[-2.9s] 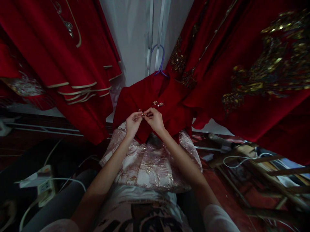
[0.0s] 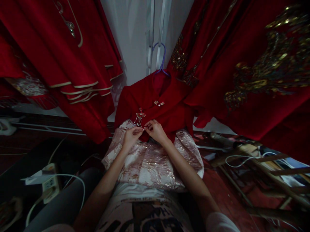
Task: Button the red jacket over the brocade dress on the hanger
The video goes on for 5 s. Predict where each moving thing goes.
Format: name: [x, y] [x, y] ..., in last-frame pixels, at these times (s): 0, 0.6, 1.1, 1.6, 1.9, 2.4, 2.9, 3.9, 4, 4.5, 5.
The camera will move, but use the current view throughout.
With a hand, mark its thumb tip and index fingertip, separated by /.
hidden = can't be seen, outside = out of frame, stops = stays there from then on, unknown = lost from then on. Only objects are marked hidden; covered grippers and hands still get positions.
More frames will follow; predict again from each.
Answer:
red jacket: [155, 106] [156, 107] [156, 107] [156, 106] [156, 106] [157, 106] [160, 107] [164, 107] [163, 107] [159, 91] [160, 92]
pink brocade dress: [153, 162] [153, 162] [153, 162] [153, 162] [153, 162] [153, 162] [153, 162] [153, 162] [153, 162] [153, 162] [155, 149]
left hand: [142, 132]/[142, 129] [144, 132]/[143, 131] [144, 132]/[142, 131] [143, 127]/[142, 127] [142, 116]/[142, 116] [144, 115]/[144, 115] [157, 109]/[158, 106] [164, 104]/[161, 102] [161, 104]/[156, 106] unknown
right hand: [147, 129]/[145, 126] [153, 121]/[152, 120] [148, 130]/[148, 128] [149, 136]/[151, 133] [158, 137]/[159, 133] [156, 137]/[157, 135] [164, 145]/[163, 141] [165, 118]/[166, 116] [162, 97]/[160, 92] [175, 93]/[186, 89] [189, 84]/[193, 92]

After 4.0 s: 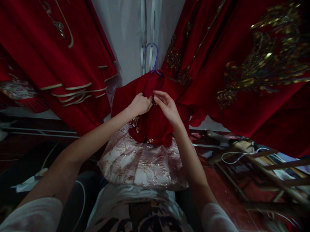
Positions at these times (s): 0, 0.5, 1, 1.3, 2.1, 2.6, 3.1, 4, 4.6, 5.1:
red jacket: [152, 108] [150, 92] [152, 92] [150, 97] [149, 100] [148, 108] stops
pink brocade dress: [145, 164] [145, 164] [150, 149] [150, 148] [150, 147] [151, 151] [151, 150] [151, 149] stops
right hand: [154, 97]/[154, 92] [169, 93]/[180, 88] [182, 84]/[187, 91] [188, 85]/[187, 95] [195, 88]/[194, 91] [187, 107]/[186, 110] [203, 104]/[202, 106] [181, 85]/[180, 86] stops

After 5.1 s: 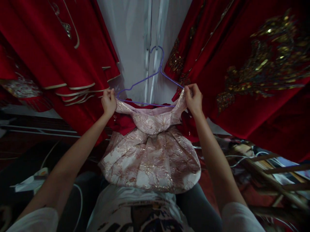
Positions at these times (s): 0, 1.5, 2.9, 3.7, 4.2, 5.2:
red jacket: [150, 108] [128, 119] [140, 106] [155, 99] stops
left hand: [112, 91]/[113, 93] [120, 113]/[119, 110] [140, 91]/[136, 95] [139, 93]/[136, 95] [138, 96]/[135, 98] [140, 96]/[137, 98]
right hand: [187, 86]/[185, 89] [187, 87]/[184, 90] [162, 92]/[164, 94] [190, 90]/[187, 85] [202, 98]/[200, 93] [194, 82]/[195, 91]

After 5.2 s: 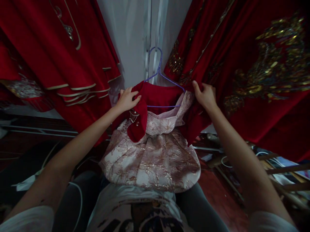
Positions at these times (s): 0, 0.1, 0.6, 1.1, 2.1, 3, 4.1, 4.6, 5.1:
red jacket: [156, 100] [156, 100] [152, 102] [154, 108] stops
left hand: [140, 96]/[138, 98] [141, 97]/[139, 97] [142, 97]/[140, 97] [159, 98]/[157, 100] [157, 109]/[155, 106] [156, 107]/[154, 104] [156, 109]/[156, 106] [153, 111]/[157, 114] [143, 116]/[145, 121]
right hand: [194, 82]/[195, 91] [187, 84]/[188, 93] [150, 97]/[151, 102] [160, 100]/[156, 105] [161, 106]/[162, 102] [158, 103]/[158, 101] [156, 105]/[158, 102] [163, 118]/[165, 112] [155, 126]/[155, 123]

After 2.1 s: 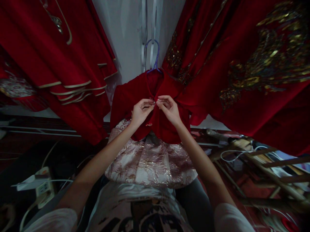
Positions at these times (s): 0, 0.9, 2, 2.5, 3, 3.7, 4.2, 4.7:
left hand: [155, 106]/[152, 103] [154, 104]/[152, 100] [154, 106]/[153, 103] [150, 108]/[155, 111] [141, 113]/[143, 118] [141, 115]/[136, 111] [139, 113]/[137, 111] [138, 114]/[135, 111]
right hand: [158, 103]/[159, 99] [155, 100]/[156, 98] [154, 102]/[156, 99] [161, 115]/[163, 109] [153, 124]/[152, 120] [147, 113]/[147, 111] [141, 110]/[140, 110] [143, 111]/[140, 110]

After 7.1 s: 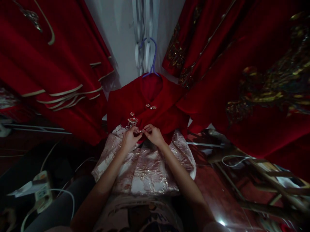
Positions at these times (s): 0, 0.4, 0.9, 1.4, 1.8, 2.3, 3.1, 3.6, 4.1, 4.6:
red jacket: [148, 108] [145, 108] [141, 108] [140, 110] [141, 109] [142, 109] [142, 110] [140, 110] [140, 112] [141, 113]
left hand: [140, 133]/[139, 131] [135, 129]/[135, 128] [131, 133]/[132, 132] [131, 134]/[129, 132] [132, 136]/[132, 135] [134, 139]/[132, 138] [130, 139]/[131, 136] [128, 137]/[128, 137] [135, 143]/[136, 144] [131, 118]/[133, 116]
right hand: [144, 131]/[144, 129] [141, 132]/[141, 126] [135, 130]/[137, 129] [133, 132]/[134, 130] [136, 135]/[136, 132] [135, 138]/[136, 135] [133, 142]/[132, 134] [131, 143]/[130, 135] [139, 145]/[138, 138] [143, 142]/[143, 138]

